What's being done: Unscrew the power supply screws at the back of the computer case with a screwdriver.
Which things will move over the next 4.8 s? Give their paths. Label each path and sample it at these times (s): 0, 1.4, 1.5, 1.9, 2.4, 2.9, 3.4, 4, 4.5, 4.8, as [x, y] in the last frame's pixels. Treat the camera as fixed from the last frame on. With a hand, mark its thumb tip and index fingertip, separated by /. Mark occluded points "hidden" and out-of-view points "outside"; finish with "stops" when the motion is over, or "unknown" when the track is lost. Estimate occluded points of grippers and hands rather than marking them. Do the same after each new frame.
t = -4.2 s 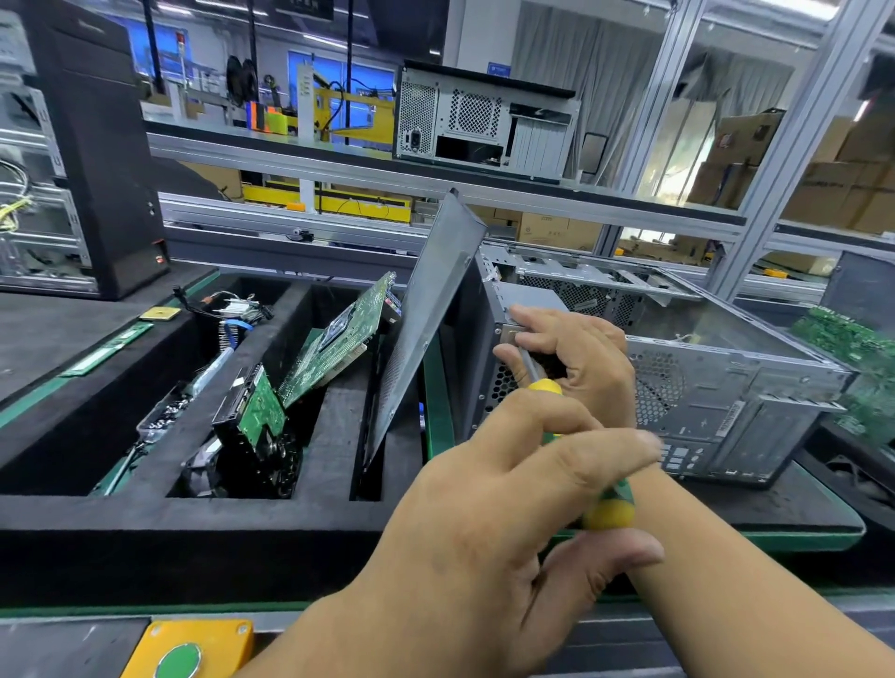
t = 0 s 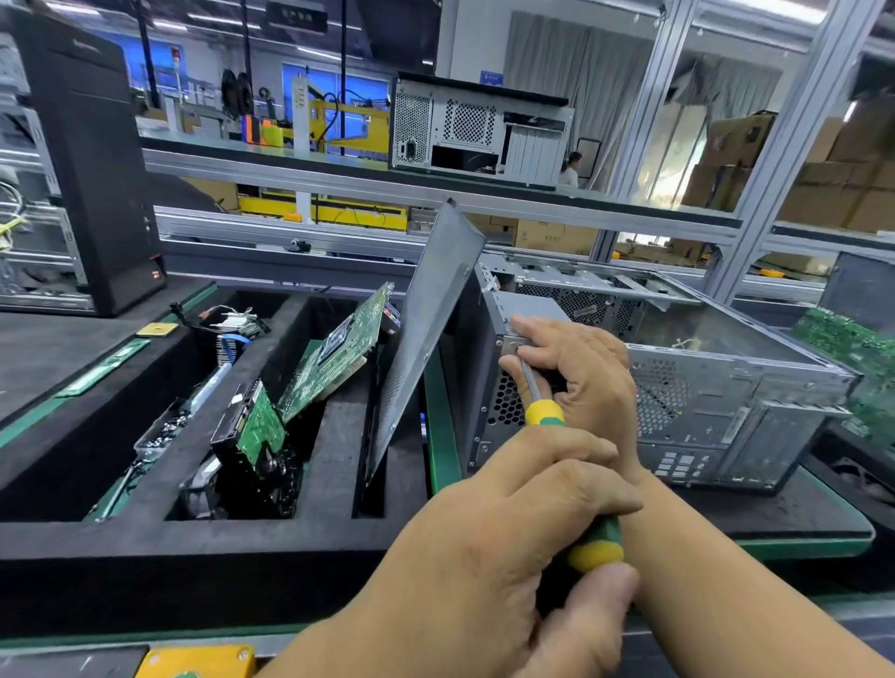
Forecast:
green and yellow screwdriver: hidden hidden hidden [563, 439] [576, 442] [563, 456] [583, 448] [510, 555] [498, 555] [496, 551]

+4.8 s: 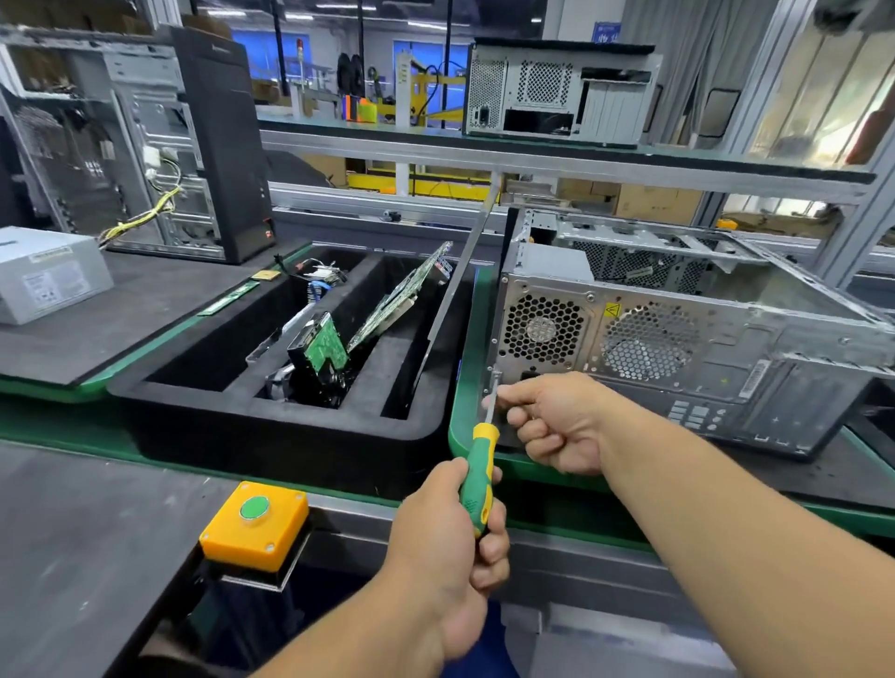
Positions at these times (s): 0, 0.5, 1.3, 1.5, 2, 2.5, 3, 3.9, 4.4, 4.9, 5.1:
left hand: [463, 470]/[499, 480] [474, 462]/[485, 487] [516, 436]/[525, 460] [489, 439]/[529, 462] [510, 441]/[521, 461] [495, 431]/[520, 465] [495, 456]/[527, 465] [471, 451]/[521, 472] [485, 452]/[530, 469] [511, 452]/[513, 474] [483, 446]/[522, 472]
right hand: [494, 396]/[486, 406] [493, 393]/[480, 403] [477, 386]/[495, 409] [494, 387]/[483, 407] [476, 385]/[500, 408] [482, 391]/[490, 412] [489, 388]/[484, 409] [481, 392]/[487, 413] [492, 393]/[482, 408] [475, 391]/[497, 411] [486, 386]/[486, 406]

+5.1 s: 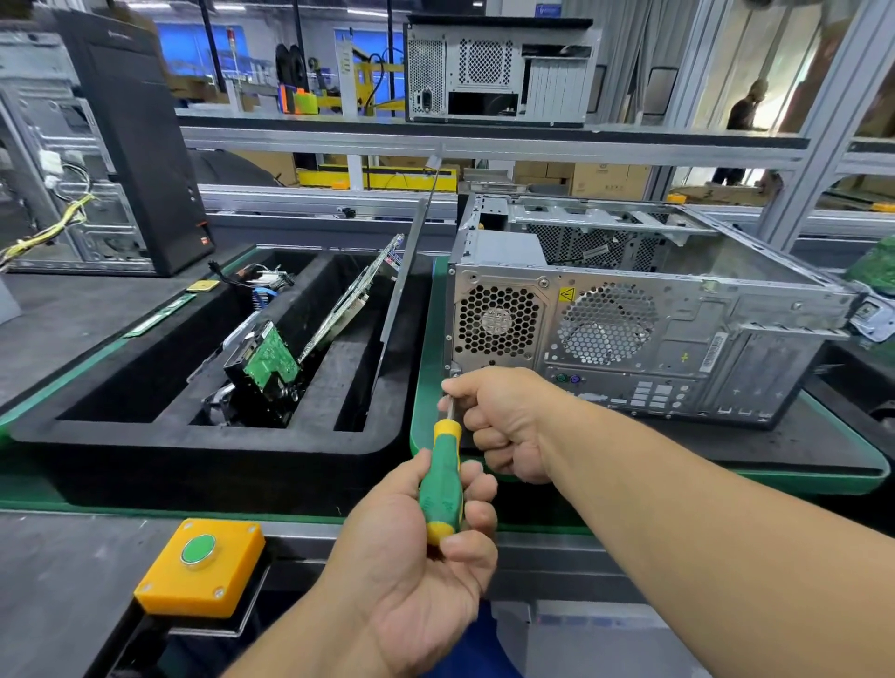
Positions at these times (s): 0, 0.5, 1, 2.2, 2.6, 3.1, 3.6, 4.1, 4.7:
green and yellow screwdriver: [445, 452] [451, 458] [447, 453] [446, 467] [442, 477] [446, 477] [520, 375] [549, 367] [548, 369]
left hand: [442, 453]/[485, 477] [473, 447]/[482, 475] [441, 452]/[489, 465] [460, 463]/[469, 491] [457, 478]/[465, 501] [453, 484]/[465, 507] [520, 403]/[539, 420] [561, 387]/[579, 399] [564, 388]/[581, 397]
right hand: [445, 385]/[446, 407] [430, 390]/[457, 413] [443, 397]/[444, 417] [463, 377]/[441, 401] [462, 378]/[443, 406] [474, 383]/[459, 394] [532, 317]/[505, 330] [542, 299]/[508, 317] [544, 301]/[515, 321]

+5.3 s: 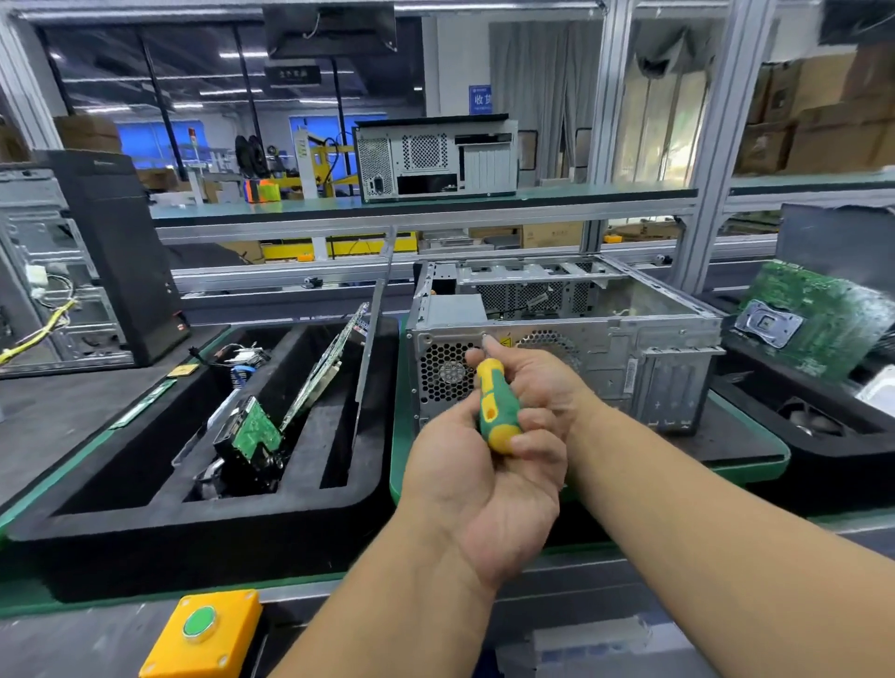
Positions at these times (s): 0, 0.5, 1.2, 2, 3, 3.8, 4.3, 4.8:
green and yellow screwdriver: [494, 387] [496, 395] [494, 395] [496, 392] [493, 400] [487, 425] [482, 482] [492, 497]
left hand: [507, 385]/[523, 376] [501, 374]/[534, 387] [493, 388]/[538, 399] [500, 383]/[541, 404] [509, 376]/[519, 391] [501, 423]/[513, 453] [498, 487]/[507, 509] [499, 505]/[513, 525]
right hand: [483, 340]/[470, 363] [483, 344]/[457, 365] [487, 345]/[462, 362] [484, 342]/[466, 359] [474, 341]/[497, 378] [483, 342]/[461, 354] [518, 431]/[497, 420] [490, 450]/[480, 464]

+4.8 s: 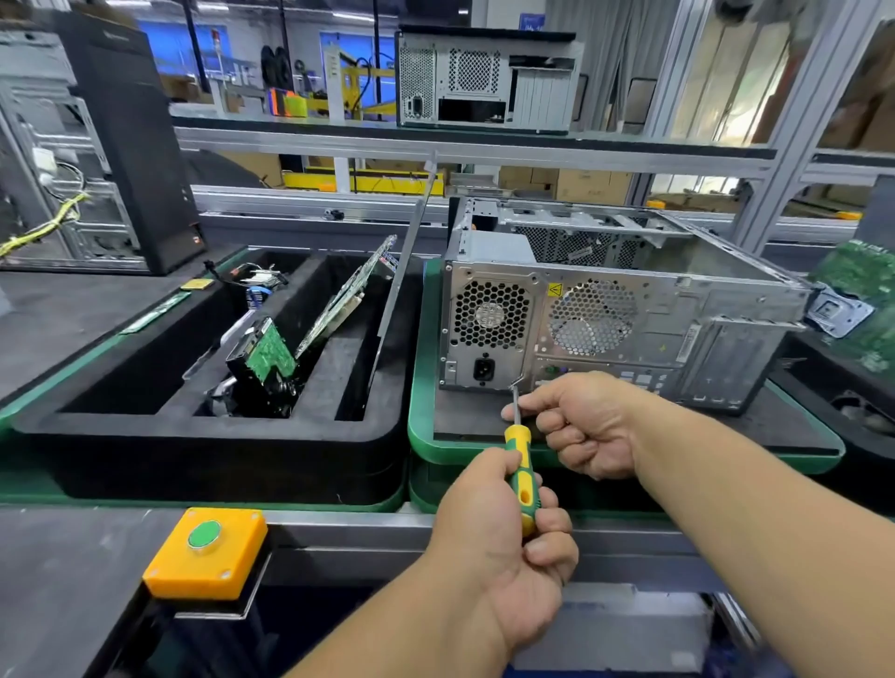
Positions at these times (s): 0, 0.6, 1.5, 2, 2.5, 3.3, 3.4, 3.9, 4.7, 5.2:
left hand: [530, 462]/[544, 485] [534, 445]/[539, 471] [523, 461]/[555, 475] [547, 425]/[564, 454] [521, 415]/[559, 454] [550, 424]/[557, 447] [539, 431]/[557, 452] [548, 419]/[561, 447] [541, 434]/[562, 458] [514, 458]/[554, 470]
right hand: [519, 404]/[507, 416] [514, 406]/[514, 417] [506, 408]/[514, 419] [497, 406]/[534, 417] [494, 402]/[529, 419] [499, 403]/[539, 423] [503, 398]/[521, 417] [499, 404]/[539, 424] [506, 397]/[536, 421] [528, 405]/[531, 415]

